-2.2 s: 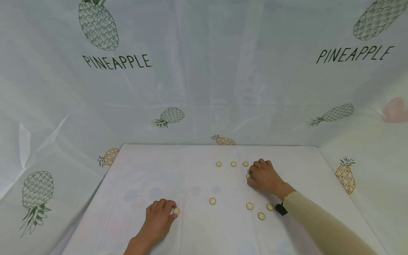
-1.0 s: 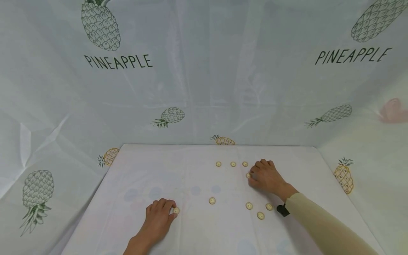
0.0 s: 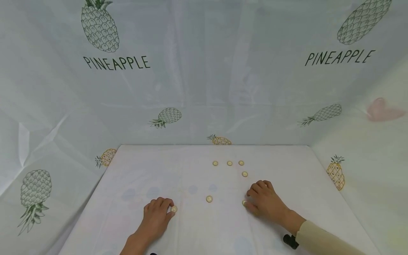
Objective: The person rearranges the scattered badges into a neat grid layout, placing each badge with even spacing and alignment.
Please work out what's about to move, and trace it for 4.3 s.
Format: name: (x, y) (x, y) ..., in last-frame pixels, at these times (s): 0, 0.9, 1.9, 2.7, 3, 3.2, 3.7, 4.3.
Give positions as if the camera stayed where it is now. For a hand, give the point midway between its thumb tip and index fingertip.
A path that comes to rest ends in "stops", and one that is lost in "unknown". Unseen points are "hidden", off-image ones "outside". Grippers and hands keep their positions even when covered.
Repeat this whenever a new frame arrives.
round gold badge: (245, 203) (244, 201) (243, 200) (245, 186) (242, 179) (238, 176) (231, 174) (231, 173)
right hand: (250, 203) (247, 204) (247, 202) (249, 187) (246, 181) (242, 178) (234, 176) (234, 176)

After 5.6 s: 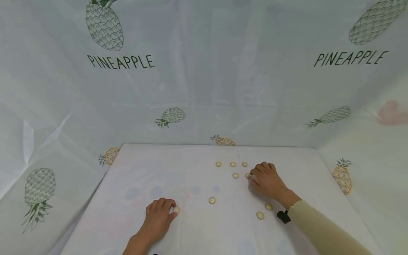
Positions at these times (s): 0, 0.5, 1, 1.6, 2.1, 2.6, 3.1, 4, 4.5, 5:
round gold badge: (268, 207) (268, 207) (269, 207) (265, 202) (264, 202) (264, 202) (263, 201) (263, 202) (263, 196) (258, 188)
right hand: (255, 179) (272, 195) (273, 209) (270, 205) (268, 206) (268, 207) (267, 205) (267, 204) (270, 198) (263, 190)

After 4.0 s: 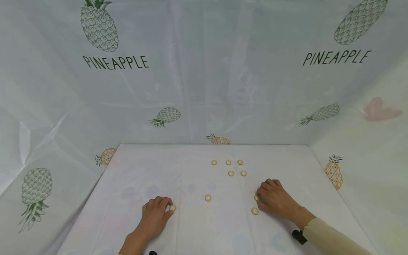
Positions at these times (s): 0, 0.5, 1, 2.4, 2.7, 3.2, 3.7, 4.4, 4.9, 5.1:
round gold badge: (257, 198) (257, 192) (253, 185) (216, 173) stops
right hand: (261, 200) (264, 194) (257, 186) (219, 176) (218, 176) (218, 174) (218, 175) (240, 176) (264, 191) (266, 201)

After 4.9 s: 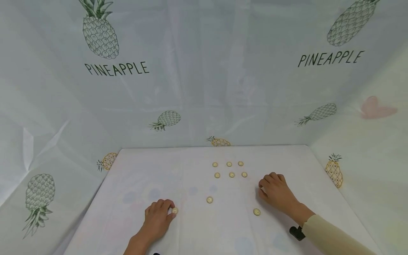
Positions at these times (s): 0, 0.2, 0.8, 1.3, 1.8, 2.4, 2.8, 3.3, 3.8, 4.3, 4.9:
round gold badge: (257, 212) (257, 212) (255, 210) (255, 209) (254, 208) (254, 207) (255, 197) (249, 188) stops
right hand: (264, 192) (266, 201) (259, 213) (259, 213) (258, 212) (259, 209) (261, 200) (254, 190) stops

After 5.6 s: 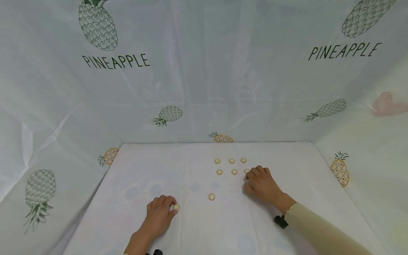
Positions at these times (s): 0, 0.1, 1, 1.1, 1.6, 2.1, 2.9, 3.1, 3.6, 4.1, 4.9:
round gold badge: (212, 197) (212, 197) (212, 197) (211, 197) (212, 196) (212, 197) (211, 197) (211, 196) (211, 197) (217, 190) (237, 184)
right hand: (249, 184) (245, 184) (213, 198) (213, 199) (213, 199) (214, 199) (213, 200) (213, 199) (214, 198) (222, 192) (241, 187)

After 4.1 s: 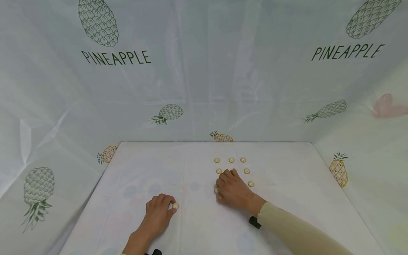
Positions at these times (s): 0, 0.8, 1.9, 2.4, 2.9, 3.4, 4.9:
round gold badge: (217, 190) (236, 184) stops
round gold badge: (175, 205) (175, 205) (175, 205) (175, 205) (175, 205) (176, 206) (216, 184)
left hand: (175, 210) (174, 211) (174, 211) (175, 211) (175, 210) (175, 211) (217, 187)
right hand: (222, 192) (241, 186) stops

